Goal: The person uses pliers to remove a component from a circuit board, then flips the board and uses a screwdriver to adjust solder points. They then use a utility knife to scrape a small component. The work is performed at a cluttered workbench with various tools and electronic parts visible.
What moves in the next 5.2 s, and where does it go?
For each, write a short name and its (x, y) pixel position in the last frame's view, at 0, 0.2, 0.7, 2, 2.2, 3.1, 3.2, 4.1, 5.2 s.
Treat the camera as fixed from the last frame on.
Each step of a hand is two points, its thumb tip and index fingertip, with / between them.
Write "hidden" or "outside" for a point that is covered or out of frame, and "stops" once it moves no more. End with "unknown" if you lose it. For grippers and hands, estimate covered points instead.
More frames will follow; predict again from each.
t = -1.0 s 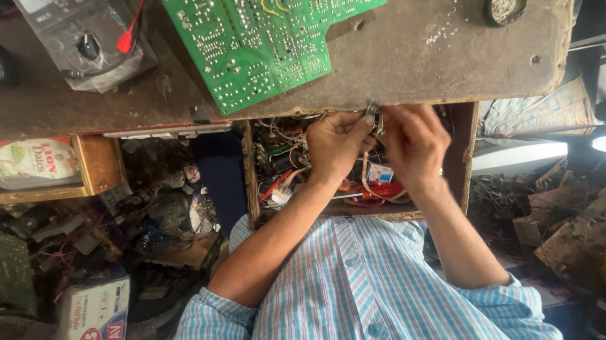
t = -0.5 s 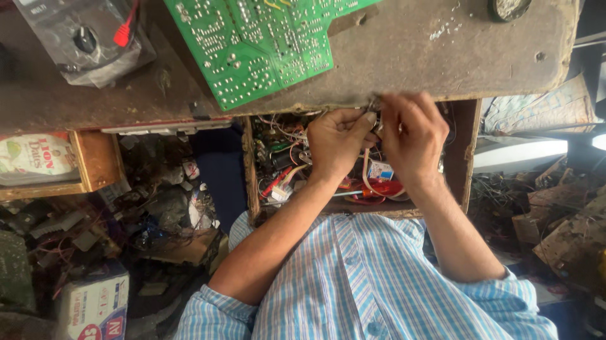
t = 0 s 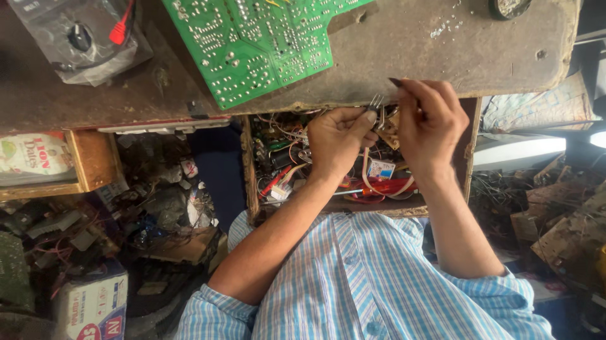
dark utility knife blade: (397, 83) (406, 90) (382, 96) (381, 95) (379, 102) (380, 99) (379, 104) (400, 92) (388, 97)
left hand: (371, 114)/(371, 114) (367, 114)/(372, 116) (358, 113)/(364, 115) (367, 111)/(375, 118) stops
right hand: (408, 91)/(407, 82) (412, 95)/(414, 88) (388, 103)/(393, 96) (391, 100)/(393, 95) (386, 106)/(388, 100) (388, 106)/(389, 101) (387, 108)/(388, 102) (407, 97)/(410, 91) (396, 104)/(398, 93)

